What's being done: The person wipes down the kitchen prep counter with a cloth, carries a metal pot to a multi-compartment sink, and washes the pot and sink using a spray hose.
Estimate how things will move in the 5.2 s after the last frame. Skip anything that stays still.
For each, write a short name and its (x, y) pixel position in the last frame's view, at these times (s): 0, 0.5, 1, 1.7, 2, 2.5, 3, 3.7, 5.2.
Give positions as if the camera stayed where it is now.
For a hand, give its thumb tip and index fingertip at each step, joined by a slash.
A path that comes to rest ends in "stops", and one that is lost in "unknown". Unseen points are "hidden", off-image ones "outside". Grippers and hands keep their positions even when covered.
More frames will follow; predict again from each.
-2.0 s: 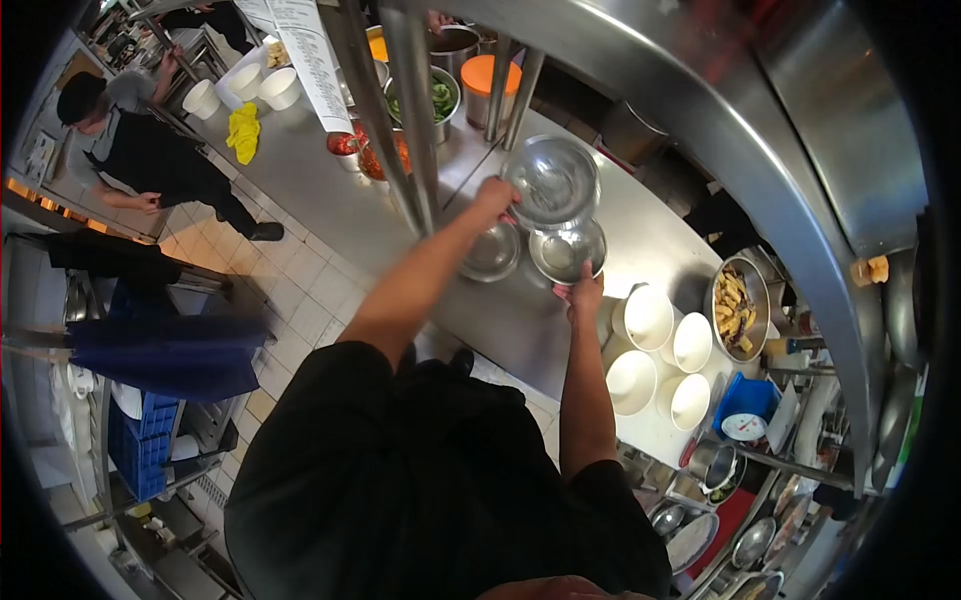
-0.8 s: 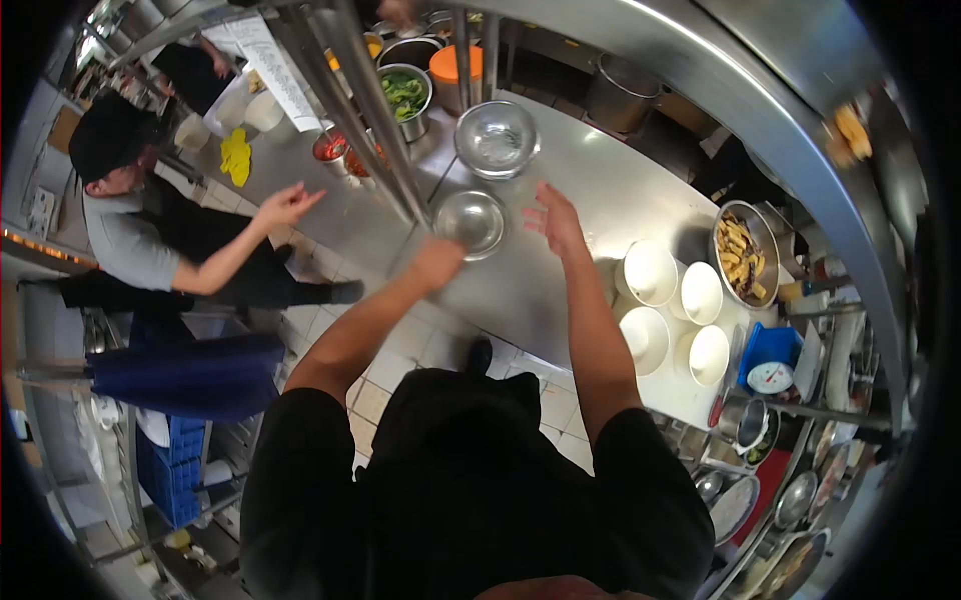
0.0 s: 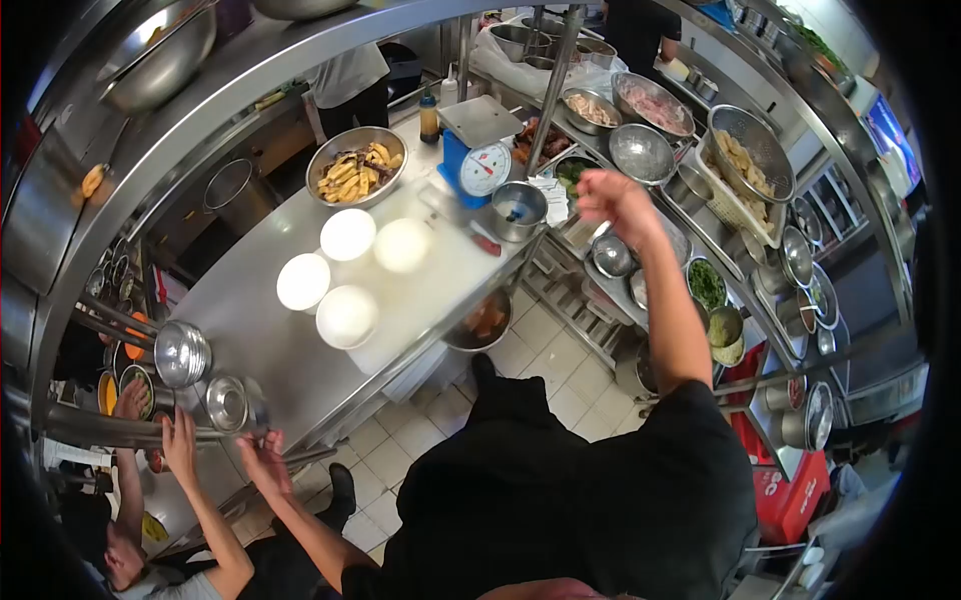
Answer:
small steel bowl for dark seasoning: (228, 402) (377, 255) hidden hidden hidden hidden hidden hidden hidden
left hand: (241, 432)/(252, 432) (419, 202)/(392, 172) (451, 100)/(444, 92) (458, 72)/(456, 70) (464, 67)/(464, 66) (463, 67)/(465, 67) (468, 63)/(472, 65) stops
right hand: (596, 180)/(585, 178) (555, 30)/(556, 33) (535, 35)/(532, 37) (549, 29)/(549, 31) (544, 38)/(544, 38) (534, 46)/(535, 47) (539, 36)/(536, 35) stops

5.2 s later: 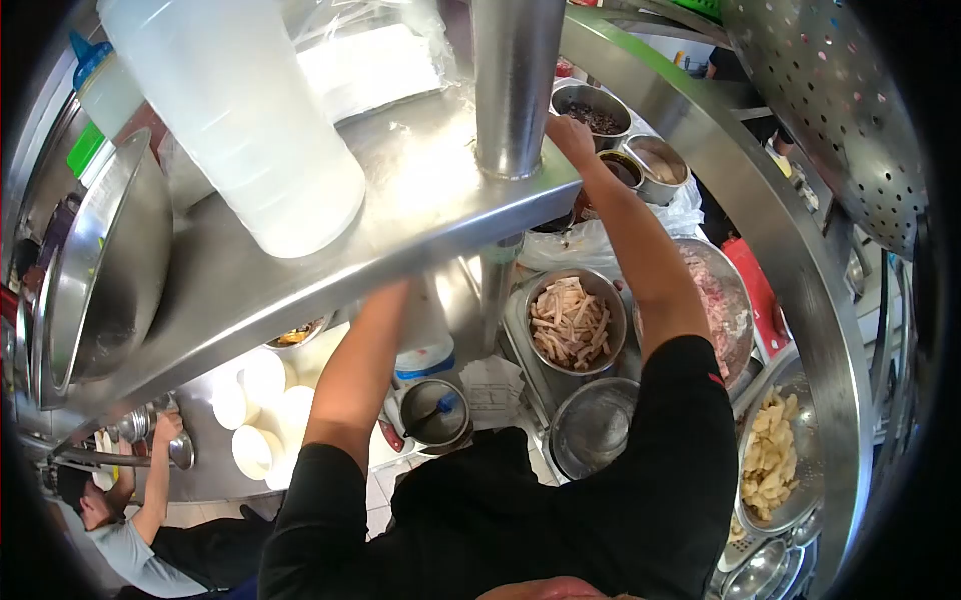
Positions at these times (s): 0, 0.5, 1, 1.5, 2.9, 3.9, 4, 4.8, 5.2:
left hand: (417, 196)/(430, 195) (420, 203)/(431, 201) (421, 199)/(428, 195) (418, 220)/(424, 214) (424, 214)/(425, 209) (435, 204)/(427, 197) (435, 207)/(429, 199) (455, 172)/(452, 163) (458, 185)/(454, 172)
right hand: (546, 137)/(545, 137) (534, 151)/(537, 147) (544, 137)/(542, 135) (559, 147)/(564, 146) (539, 193)/(541, 183) (612, 108)/(614, 107) (612, 113)/(614, 112) (573, 128)/(573, 124) (593, 107)/(589, 89)

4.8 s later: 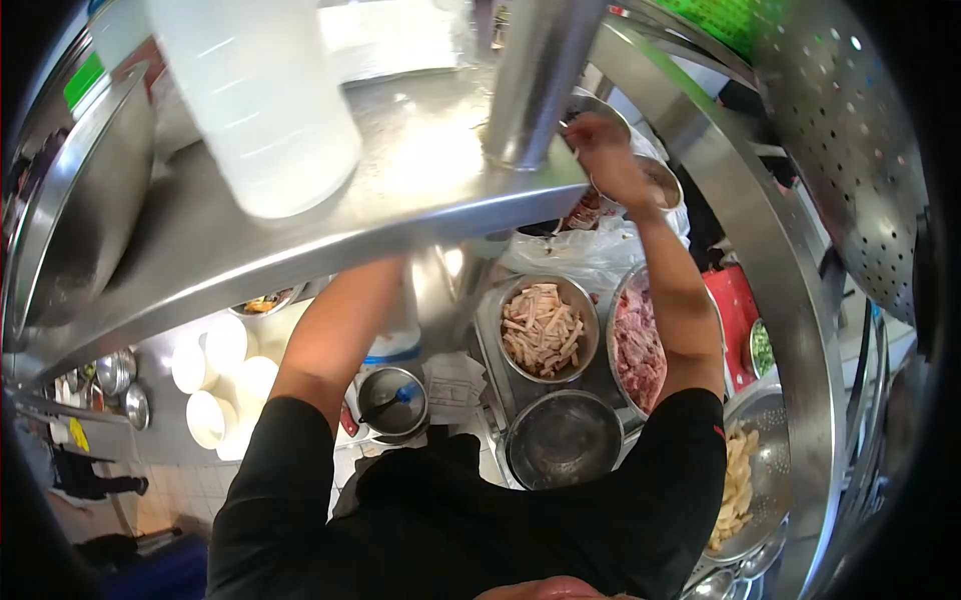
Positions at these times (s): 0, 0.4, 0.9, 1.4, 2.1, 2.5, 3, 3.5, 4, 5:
small steel bowl for dark seasoning: hidden hidden (456, 161) hidden hidden (433, 188) (241, 367) (207, 512) (176, 534) (108, 473)
left hand: (448, 160)/(446, 150) (450, 174)/(447, 160) (430, 171)/(427, 161) (426, 168)/(428, 162) (421, 162)/(432, 159) (395, 195)/(393, 191) (219, 395)/(215, 398) (198, 535)/(198, 535) (173, 556)/(174, 561) (131, 523)/(133, 523)
right hand: (576, 134)/(576, 130) (598, 118)/(597, 100) (600, 106)/(602, 98) (626, 127)/(629, 120) (567, 175)/(574, 168) (619, 170)/(622, 159) (577, 129)/(581, 122) (597, 208)/(594, 191) (170, 528)/(173, 521) (105, 477)/(105, 477)

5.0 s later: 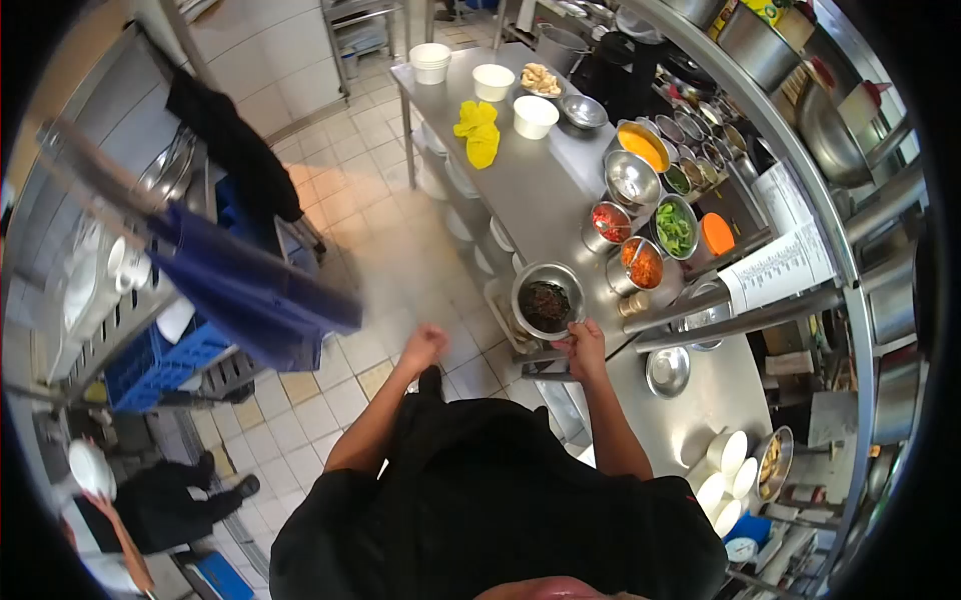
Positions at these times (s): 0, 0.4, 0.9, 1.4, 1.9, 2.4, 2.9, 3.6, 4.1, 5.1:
yellow cloth: (478, 132) (478, 132) (480, 131) (499, 159) (485, 138) (479, 133) (479, 133) (474, 135) (475, 136) (475, 127)
small steel bowl for dark seasoning: (547, 300) (547, 266) (554, 231) (559, 223) (556, 215) stops
steel mixing bowl: (583, 114) (583, 114) (583, 114) (583, 114) (583, 114) (585, 119) (717, 306) (705, 339) stops
left hand: (446, 334)/(444, 334) (473, 214)/(473, 216) (479, 129)/(472, 126) (514, 152)/(515, 142) (495, 125)/(498, 116) (491, 122)/(492, 113) (494, 125)/(495, 114) (500, 103)/(494, 101) (502, 92)/(498, 90) (478, 138)/(483, 121)
right hand: (571, 324)/(572, 326) (563, 281)/(563, 283) (563, 245)/(558, 248) (568, 222)/(563, 229) (572, 127)/(588, 120) (574, 127)/(579, 127) (698, 282)/(696, 284) (650, 227)/(664, 232) (554, 218)/(564, 219) (591, 120)/(586, 134)

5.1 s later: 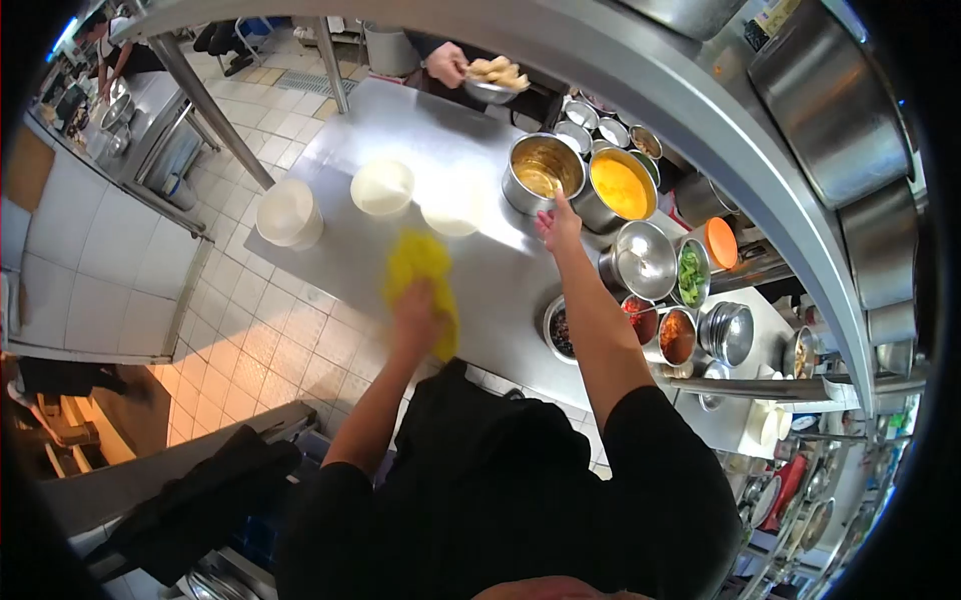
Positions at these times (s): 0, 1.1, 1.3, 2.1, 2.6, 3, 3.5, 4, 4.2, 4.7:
yellow cloth: (422, 289) (439, 266) stops
metal pot with sauce residue: (544, 172) (611, 343) (618, 354) (626, 376) (627, 378) (656, 412) (671, 462) (661, 464) (656, 456) (642, 435)
steel mixing bowl: hidden hidden hidden (443, 107) (435, 120) (579, 203) (732, 334) stops
white paper bowl: (381, 187) (399, 152) (406, 138) (368, 150) (368, 150) (368, 150) (368, 150) (368, 150) (368, 150) (392, 123)
left hand: (444, 314)/(434, 286) (404, 178)/(401, 175) (427, 162)/(413, 147) (425, 151)/(409, 144) (417, 138)/(417, 137) (483, 108)/(477, 96) (726, 342)/(728, 338) (711, 286)/(725, 271) (501, 156)/(493, 141) (408, 146)/(406, 140)
right hand: (559, 191)/(553, 205) (630, 385)/(634, 367) (637, 398)/(641, 378) (644, 415)/(647, 400) (644, 413)/(647, 399) (661, 449)/(665, 437) (664, 495)/(668, 490) (655, 496)/(662, 483) (653, 491)/(660, 475) (644, 475)/(653, 456)

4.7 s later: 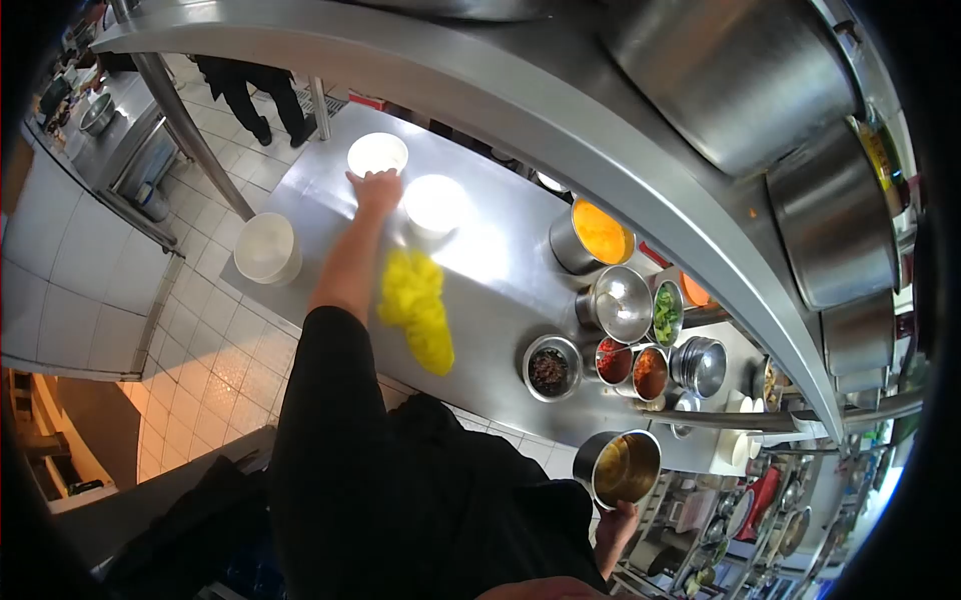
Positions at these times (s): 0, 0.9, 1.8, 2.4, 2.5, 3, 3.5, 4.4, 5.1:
yellow cloth: (416, 306) (427, 320) (426, 324) hidden hidden hidden hidden hidden hidden
metal pot with sauce residue: (619, 468) (609, 476) (632, 532) (634, 580) (632, 591) outside outside outside hidden
small steel bowl for dark seasoning: (551, 367) (551, 367) (503, 323) hidden hidden hidden hidden hidden hidden
white paper bowl: (377, 157) (396, 160) (396, 160) hidden hidden hidden hidden hidden hidden
left hand: (392, 184)/(390, 177) (442, 325)/(431, 299) (478, 332)/(475, 318) (623, 502)/(622, 497) (631, 533)/(631, 528) outside outside outside unknown
right hand: (621, 505)/(629, 487) (609, 511)/(616, 496) (620, 554)/(620, 556) (616, 592)/(613, 595) outside outside outside outside unknown

